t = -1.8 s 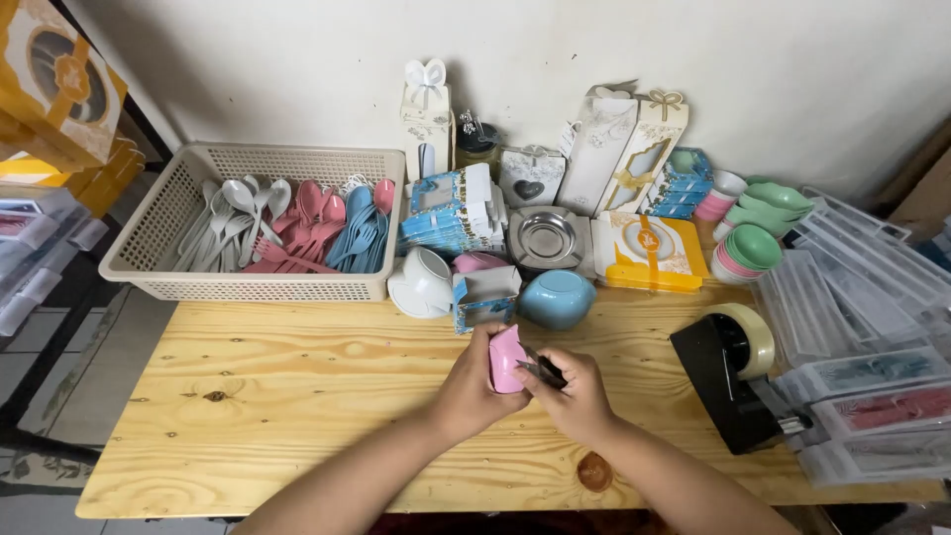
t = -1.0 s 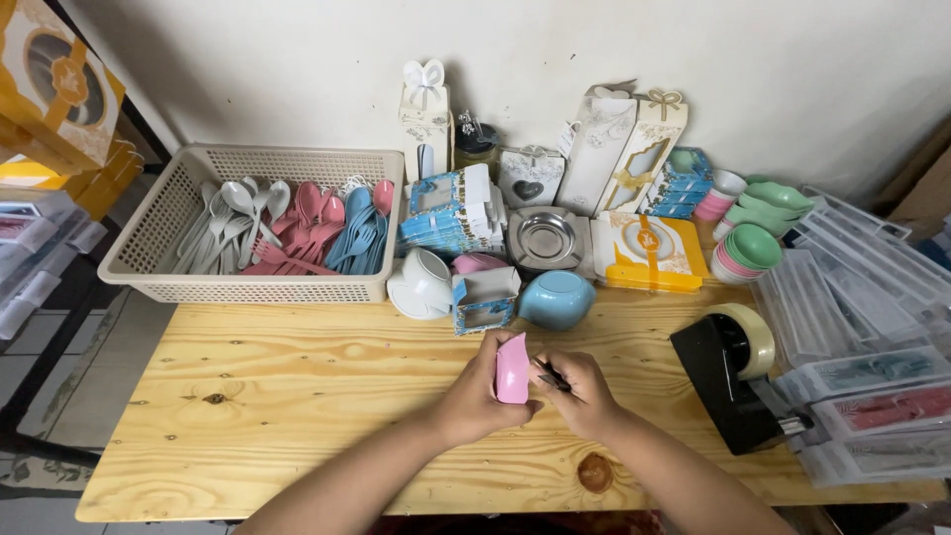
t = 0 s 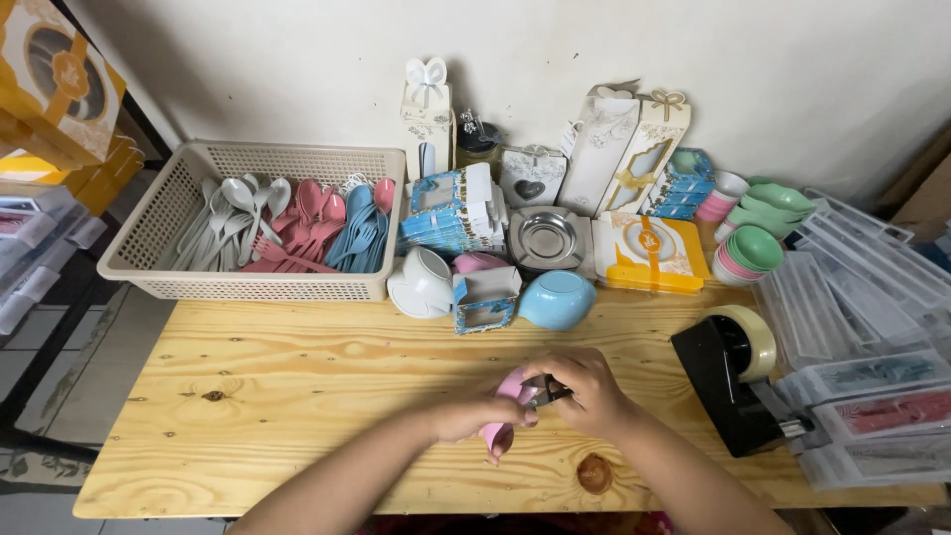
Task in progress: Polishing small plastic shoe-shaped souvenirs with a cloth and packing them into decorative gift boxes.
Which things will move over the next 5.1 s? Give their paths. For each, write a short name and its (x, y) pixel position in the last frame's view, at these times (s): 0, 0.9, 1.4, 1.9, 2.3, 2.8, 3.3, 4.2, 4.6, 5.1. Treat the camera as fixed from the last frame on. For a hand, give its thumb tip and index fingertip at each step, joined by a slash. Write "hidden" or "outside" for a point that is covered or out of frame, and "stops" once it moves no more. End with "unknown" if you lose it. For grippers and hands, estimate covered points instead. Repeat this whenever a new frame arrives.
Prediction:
small pink plastic dish: (504, 406) (502, 361) (513, 372) (526, 358) (537, 349) (596, 306) (590, 299) (595, 323) (585, 341) (580, 336)
black thread snips: (544, 391) (562, 356) hidden hidden hidden (596, 365) stops
blue window gift box: (484, 302) (484, 302) (484, 302) (484, 302) (486, 303) (498, 320) (509, 345) (518, 355) (514, 364) (516, 369)
left hand: (535, 421)/(534, 407) (507, 365)/(514, 318) (526, 375)/(533, 341) (458, 318)/(453, 328) (489, 325)/(478, 301) (490, 331)/(464, 298) (498, 332)/(473, 306) (511, 347)/(489, 327) (508, 357)/(521, 325) (517, 373)/(505, 336)
right hand: (547, 374)/(526, 375) (554, 365)/(551, 346) (555, 350)/(557, 336) (558, 366)/(543, 345) (559, 352)/(551, 331) (593, 309)/(605, 288) (594, 301)/(611, 285) (577, 332)/(609, 281) (576, 335)/(582, 321) (576, 326)/(599, 305)

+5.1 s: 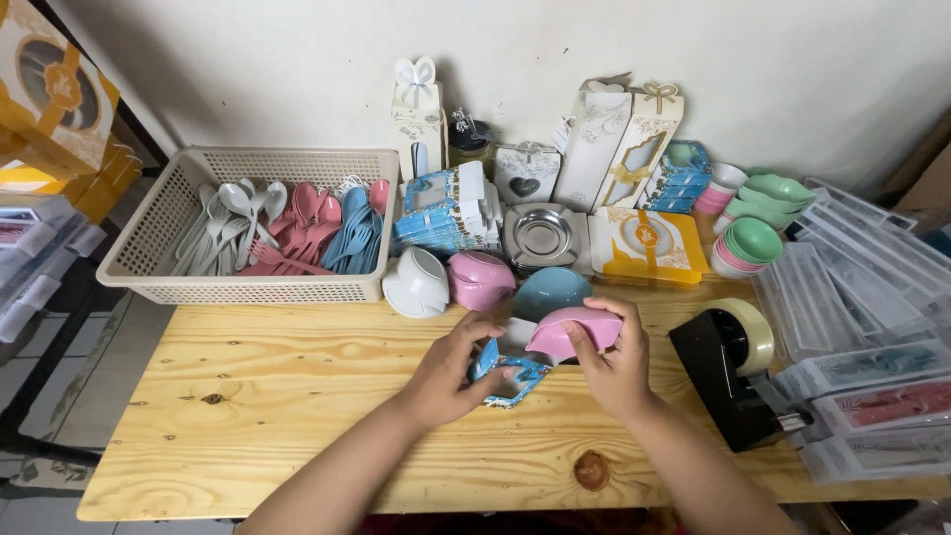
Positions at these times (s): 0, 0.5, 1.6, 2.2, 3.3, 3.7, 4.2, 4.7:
small pink plastic dish: (574, 333) (554, 345) (527, 347) (506, 349) (500, 345) (477, 329) (491, 341) (494, 330)
blue window gift box: (510, 367) (508, 368) (511, 358) (505, 350) (507, 344) (481, 323) (499, 332) (496, 331)
left hand: (509, 371)/(497, 334) (516, 371)/(513, 327) (517, 374)/(514, 336) (509, 368)/(504, 327) (500, 357)/(497, 315) (463, 319)/(446, 283) (492, 331)/(493, 317) (498, 337)/(489, 327)
right hand: (569, 323)/(592, 301) (576, 339)/(560, 320) (553, 341)/(540, 338) (510, 361)/(505, 340) (519, 352)/(505, 341) (531, 336)/(542, 325) (539, 344)/(546, 337) (525, 342)/(518, 315)

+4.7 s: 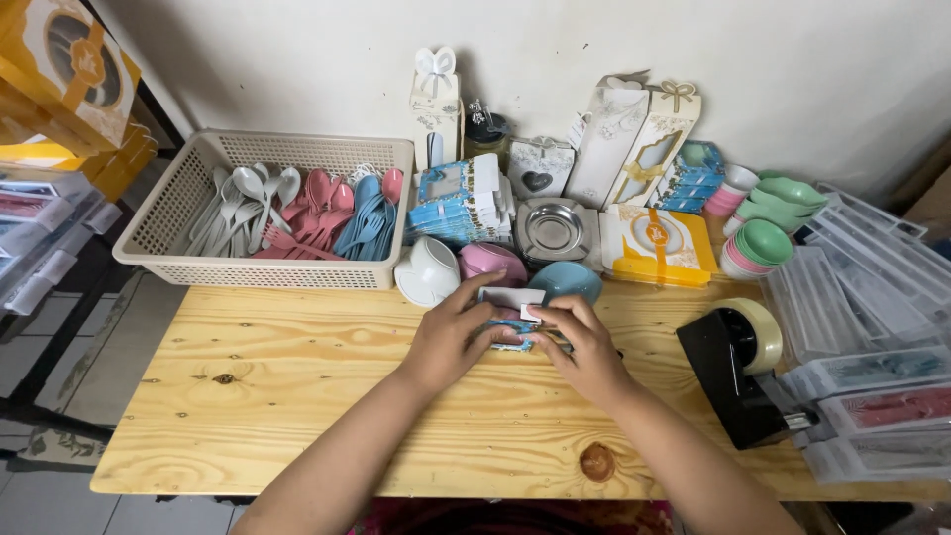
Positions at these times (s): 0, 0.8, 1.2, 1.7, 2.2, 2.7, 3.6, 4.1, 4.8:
small pink plastic dish: (507, 321) (508, 330) (508, 331) (502, 335) (505, 339) (519, 335) stops
blue window gift box: (508, 322) (510, 324) (509, 327) (507, 331) (509, 334) (519, 333) stops
left hand: (510, 327)/(503, 317) (491, 312)/(480, 284) (496, 317)/(487, 283) (489, 308)/(504, 305) (500, 320)/(501, 303) (482, 300)/(493, 280) (535, 366)/(540, 318) (528, 357)/(527, 300) (537, 362)/(524, 315)
right hand: (536, 334)/(531, 307) (542, 324)/(528, 307) (542, 325)/(543, 302) (538, 331)/(526, 308) (525, 345)/(527, 319) (552, 325)/(553, 315) (549, 327)/(550, 305) stops

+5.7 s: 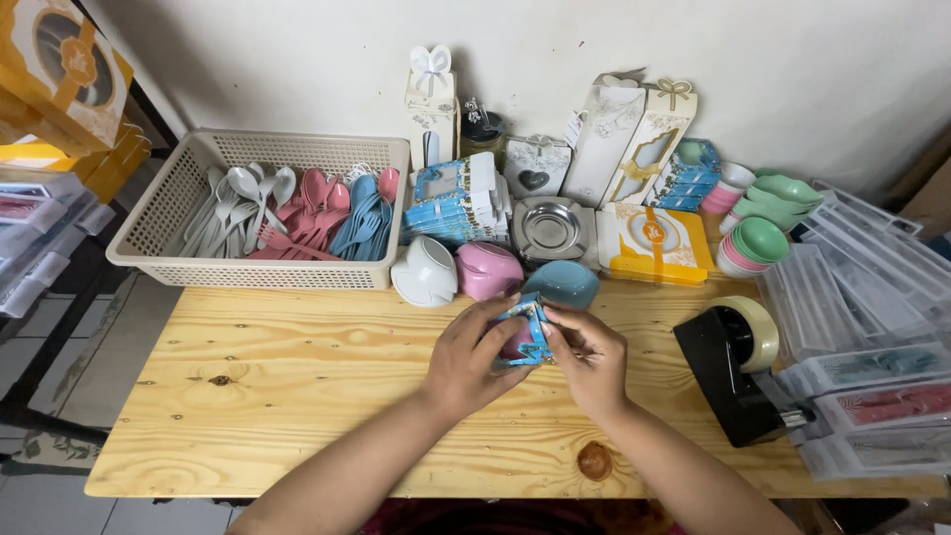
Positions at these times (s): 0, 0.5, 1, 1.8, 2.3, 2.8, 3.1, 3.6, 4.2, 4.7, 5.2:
small pink plastic dish: (516, 339) (506, 332) (505, 334) (494, 326) (495, 321) (496, 329) (497, 330) (496, 328) (503, 329) (516, 345) (539, 331)
blue window gift box: (523, 331) (516, 328) (514, 329) (504, 320) (506, 315) (505, 317) (506, 318) (504, 316) (515, 321) (522, 340) (537, 333)
left hand: (533, 354)/(524, 321) (526, 351)/(513, 310) (529, 357)/(507, 310) (521, 351)/(496, 302) (525, 345)/(496, 301) (523, 347)/(508, 302) (524, 346)/(510, 302) (521, 344)/(502, 310) (536, 352)/(501, 320) (537, 366)/(511, 350) (537, 372)/(517, 307)
right hand: (549, 327)/(547, 310) (551, 334)/(539, 300) (544, 329)/(542, 311) (545, 331)/(529, 303) (541, 332)/(539, 312) (537, 337)/(532, 321) (540, 337)/(532, 321) (541, 338)/(528, 322) (536, 341)/(542, 291) (523, 348)/(529, 300) (581, 320)/(564, 278)

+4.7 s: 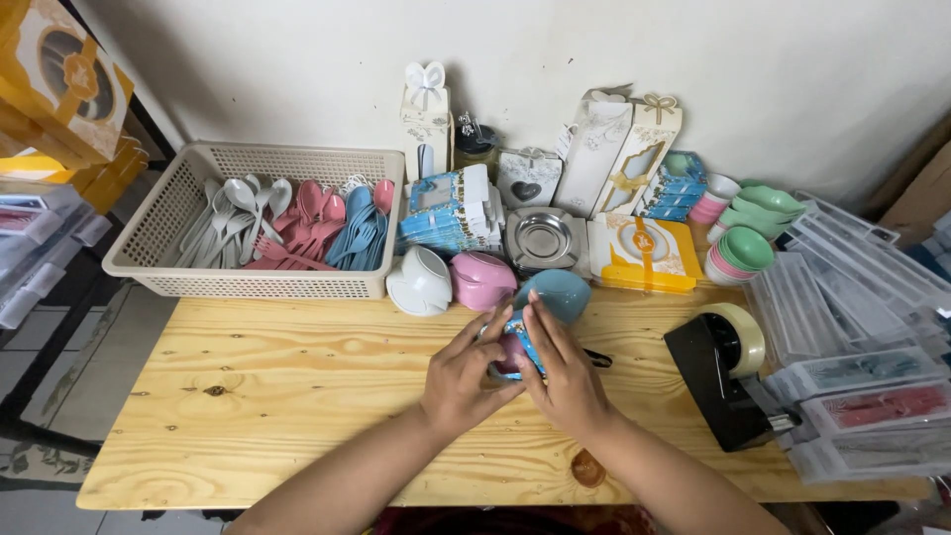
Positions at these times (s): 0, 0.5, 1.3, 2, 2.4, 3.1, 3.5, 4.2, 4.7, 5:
small pink plastic dish: (510, 351) (532, 337) (198, 319) (178, 330) (184, 329) (197, 329) stops
blue window gift box: (516, 346) (531, 340) (205, 319) (186, 331) (201, 335) stops
blue window gift box: hidden hidden hidden hidden hidden (455, 203) (456, 207) (516, 340) (508, 338) (517, 325)
left hand: (531, 372)/(506, 356) (532, 378)/(511, 314) (238, 334)/(171, 325) (228, 345)/(145, 340) (276, 318)/(193, 294) (445, 256)/(441, 188) (448, 256)/(446, 176) (519, 305)/(530, 321) (511, 311)/(503, 347) (506, 327)/(474, 276)
right hand: (518, 355)/(522, 307) (574, 326)/(557, 286) (584, 314)/(565, 294) (564, 323)/(545, 303) (546, 337)/(529, 334) (532, 359)/(547, 378) (527, 370)/(530, 377) (539, 333)/(533, 310) (539, 338)/(542, 338) (545, 328)/(546, 332)

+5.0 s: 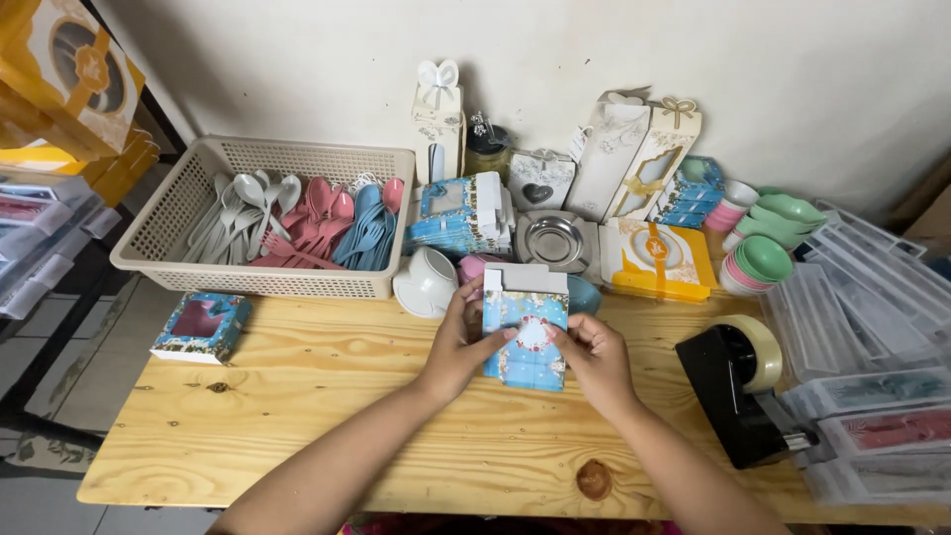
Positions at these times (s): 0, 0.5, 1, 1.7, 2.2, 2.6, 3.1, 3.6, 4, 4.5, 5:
blue window gift box: (525, 328) (525, 324) (526, 320) (534, 333) (535, 348) (537, 362) (537, 365) (524, 331) (524, 331) (535, 336) (536, 336)
left hand: (513, 331)/(482, 277) (510, 341)/(479, 282) (511, 340)/(481, 278) (516, 348)/(507, 282) (510, 362)/(515, 310) (520, 368)/(525, 313) (517, 363)/(506, 309) (523, 353)/(508, 291) (521, 358)/(507, 295) (521, 357)/(530, 309) (521, 355)/(530, 307)
right hand: (553, 332)/(554, 337) (561, 330)/(556, 324) (565, 328)/(573, 286) (573, 319)/(569, 280) (575, 325)/(560, 300) (571, 325)/(557, 309) (575, 327)/(580, 299) (557, 342)/(569, 327) (543, 364)/(558, 345) (561, 341)/(570, 324) (569, 335)/(572, 323)

